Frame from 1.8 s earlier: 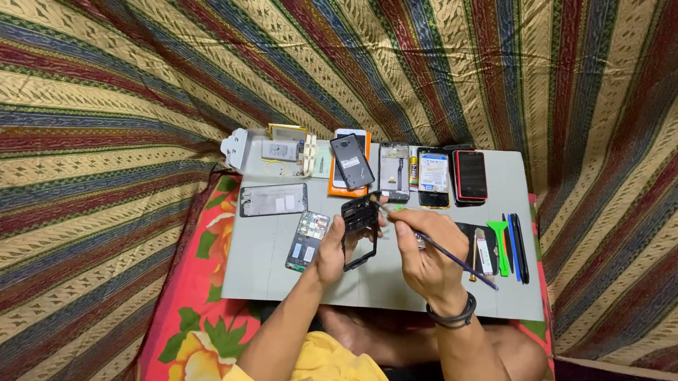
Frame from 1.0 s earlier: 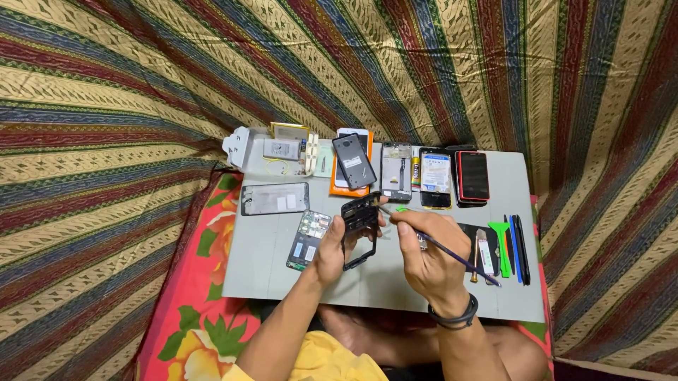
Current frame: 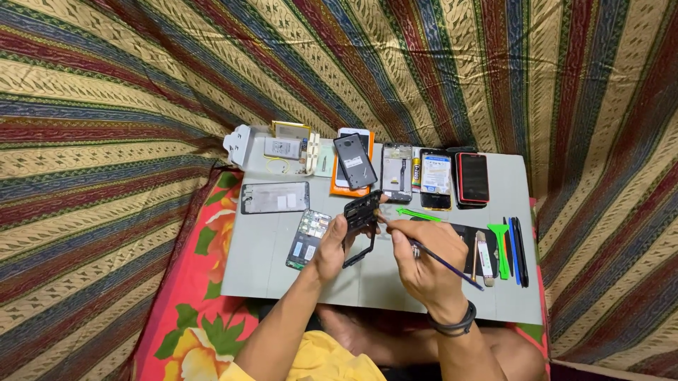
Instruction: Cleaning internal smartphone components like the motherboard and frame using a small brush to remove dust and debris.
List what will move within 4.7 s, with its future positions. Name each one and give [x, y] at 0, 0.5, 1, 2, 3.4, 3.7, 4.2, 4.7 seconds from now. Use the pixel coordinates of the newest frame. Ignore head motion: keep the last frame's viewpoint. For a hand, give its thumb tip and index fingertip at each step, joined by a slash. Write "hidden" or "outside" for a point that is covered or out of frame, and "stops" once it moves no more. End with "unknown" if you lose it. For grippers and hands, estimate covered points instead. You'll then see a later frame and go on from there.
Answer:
thin blue-handled brush: [429, 252] [431, 250] [429, 241] [416, 250] [426, 252] [424, 256] [416, 258] [418, 260]
left hand: [340, 218]/[380, 204] [341, 217]/[381, 212] [350, 224]/[382, 200] [339, 223]/[377, 201] [347, 217]/[382, 224] [349, 217]/[381, 225] [348, 209]/[380, 208] [346, 208]/[380, 210]

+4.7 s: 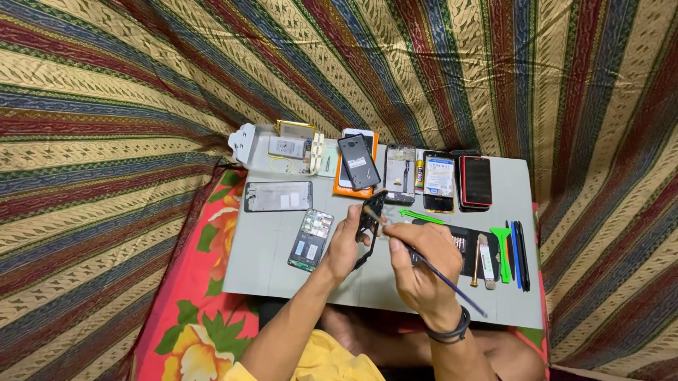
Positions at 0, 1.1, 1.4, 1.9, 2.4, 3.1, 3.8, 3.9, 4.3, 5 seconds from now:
thin blue-handled brush: [425, 260] [449, 265] [420, 258] [420, 256] [426, 262] [425, 266] [418, 273] [413, 270] stops
left hand: [352, 207]/[385, 210] [332, 199]/[380, 204] [342, 202]/[385, 207] [343, 206]/[386, 213] [343, 206]/[383, 211] [343, 207]/[381, 208] [338, 201]/[380, 203] stops
right hand: [393, 241]/[387, 231] [414, 250]/[417, 240] [381, 241]/[384, 229] [379, 240]/[380, 238] [387, 239]/[385, 238] [383, 243]/[381, 239] [377, 252]/[376, 241] [372, 255]/[371, 253] stops

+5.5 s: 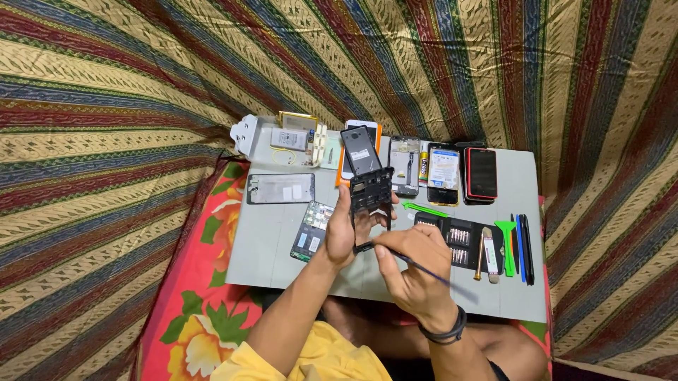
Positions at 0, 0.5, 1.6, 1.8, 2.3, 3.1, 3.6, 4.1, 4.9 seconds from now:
black plastic phone frame: [371, 205] [363, 199] [357, 197] [355, 195] [357, 196] [351, 190] [338, 184] [337, 193] [337, 200]
thin blue-handled brush: [421, 268] [427, 265] [418, 268] [411, 264] [409, 263] [410, 266] [440, 277] [424, 274] [431, 269]
left hand: [341, 187]/[386, 184] [326, 175]/[381, 164] [324, 187]/[371, 153] [321, 186]/[370, 154] [325, 193]/[372, 154] [318, 189]/[363, 149] [293, 172]/[345, 138] [297, 206]/[344, 150] [292, 214]/[342, 156]
right hand: [378, 248]/[374, 243] [385, 249]/[381, 244] [373, 245]/[368, 236] [375, 255]/[369, 249] [373, 251]/[369, 248] [373, 252]/[368, 251] [398, 253]/[397, 245] [381, 249]/[381, 245] [389, 253]/[385, 248]

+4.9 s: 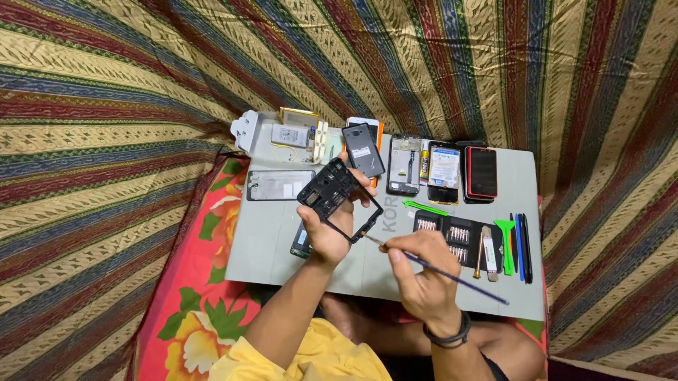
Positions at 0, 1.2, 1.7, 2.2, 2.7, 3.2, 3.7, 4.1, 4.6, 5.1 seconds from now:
black plastic phone frame: [340, 199] [335, 192] [343, 193] [361, 206] [366, 207] stops
thin blue-handled brush: [434, 269] [423, 274] [430, 273] [431, 240] [441, 240] [445, 233] [447, 229] [445, 228] [450, 234] [450, 234]
left hand: [295, 213]/[344, 155] [288, 197]/[338, 148] [302, 191]/[350, 153] [341, 185]/[378, 187] [347, 188]/[384, 185] [356, 190]/[389, 192] [364, 193]/[395, 196] [362, 194]/[394, 200] [359, 195]/[388, 196] [359, 195]/[390, 195]
right hand: [391, 252]/[388, 248] [382, 255]/[378, 254] [385, 265]/[382, 264] [398, 219]/[392, 219] [407, 210]/[399, 207] [408, 210]/[401, 212] [411, 206]/[404, 206] [406, 208]/[400, 209] [415, 201]/[407, 196] [415, 202]/[407, 202]

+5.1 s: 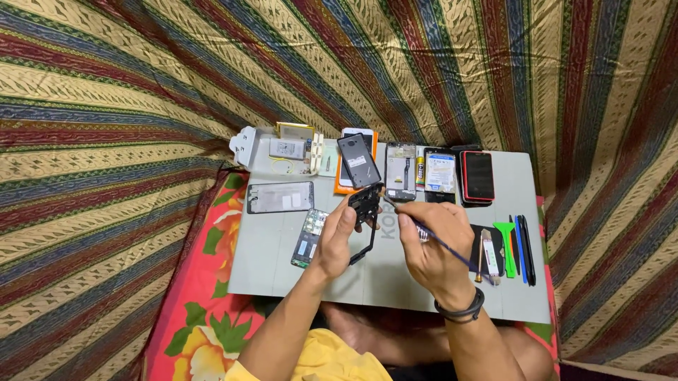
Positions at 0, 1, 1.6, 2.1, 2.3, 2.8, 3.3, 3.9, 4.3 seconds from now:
black plastic phone frame: [362, 218] [358, 229] [355, 230] [355, 232] [355, 232] [357, 235] [360, 237] stops
thin blue-handled brush: [436, 241] [465, 244] [456, 240] [452, 244] [452, 240] [461, 241] [465, 241] [466, 250] [461, 249]
left hand: [349, 207]/[381, 206] [327, 200]/[378, 204] [324, 203]/[375, 209] [327, 205]/[375, 211] [326, 205]/[375, 211] [327, 206]/[378, 216] [330, 207]/[383, 222] stops
right hand: [402, 211]/[395, 211] [418, 221]/[410, 219] [416, 218]/[408, 216] [415, 218]/[407, 216] [415, 218]/[407, 217] [422, 224]/[414, 221] [423, 224]/[412, 222] stops

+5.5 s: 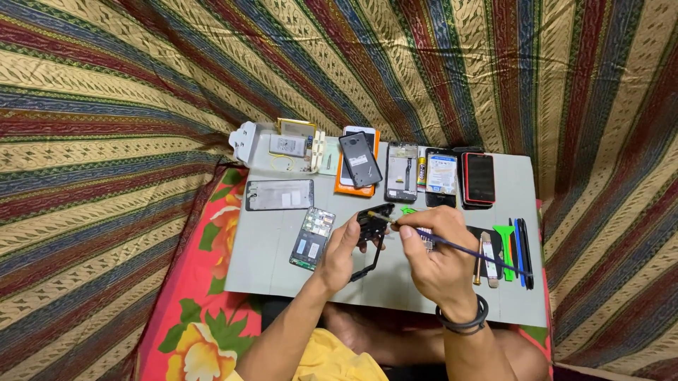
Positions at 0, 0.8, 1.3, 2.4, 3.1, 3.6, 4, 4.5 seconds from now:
thin blue-handled brush: [448, 243] [434, 246] [441, 252] [440, 248] [443, 248] [435, 245] [433, 244] [438, 241]
left hand: [352, 221]/[387, 218] [343, 210]/[386, 222] [343, 210]/[386, 222] [343, 214]/[379, 221] [342, 213]/[378, 218] [349, 215]/[383, 228] [348, 216]/[380, 230] [348, 215]/[381, 222]
right hand: [404, 223]/[397, 223] [401, 229]/[394, 230] [405, 225]/[397, 223] [403, 234]/[398, 230] [405, 226]/[401, 222] [391, 229]/[388, 221] [390, 233]/[387, 224] [402, 228]/[398, 219]

